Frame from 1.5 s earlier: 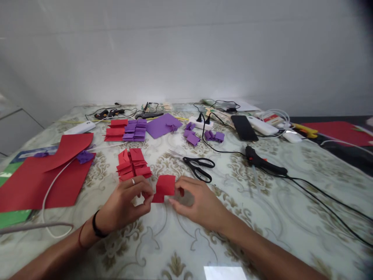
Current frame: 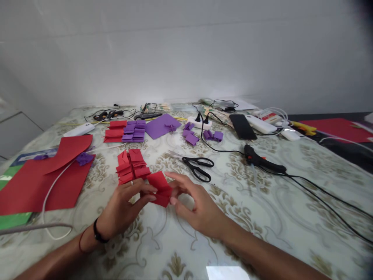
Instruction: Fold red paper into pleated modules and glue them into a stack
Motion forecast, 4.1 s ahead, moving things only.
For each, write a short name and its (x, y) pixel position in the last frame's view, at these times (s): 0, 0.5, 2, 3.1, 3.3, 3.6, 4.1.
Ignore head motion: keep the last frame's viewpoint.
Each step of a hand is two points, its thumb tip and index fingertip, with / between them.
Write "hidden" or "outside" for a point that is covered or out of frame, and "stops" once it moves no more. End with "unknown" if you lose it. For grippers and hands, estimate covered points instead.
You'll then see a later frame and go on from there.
small folded red paper piece: (160, 188) (168, 192) (162, 186) (163, 195) (163, 200) (164, 193) (159, 199)
left hand: (155, 195)/(157, 194) (154, 200)/(158, 203) (153, 194)/(158, 187) (160, 197)/(156, 194) stops
right hand: (172, 201)/(162, 178) (174, 198)/(162, 196) (172, 193)/(167, 176) (167, 196)/(166, 189) (166, 197)/(166, 194) (165, 197)/(166, 195) (167, 196)/(171, 202)

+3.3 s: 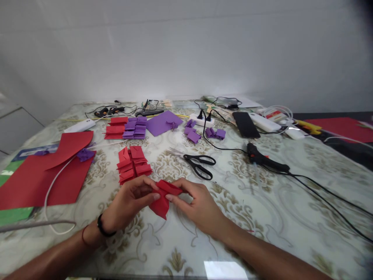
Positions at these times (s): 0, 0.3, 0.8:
right hand: (167, 195)/(167, 192) (166, 194)/(166, 192) (168, 193)/(172, 200)

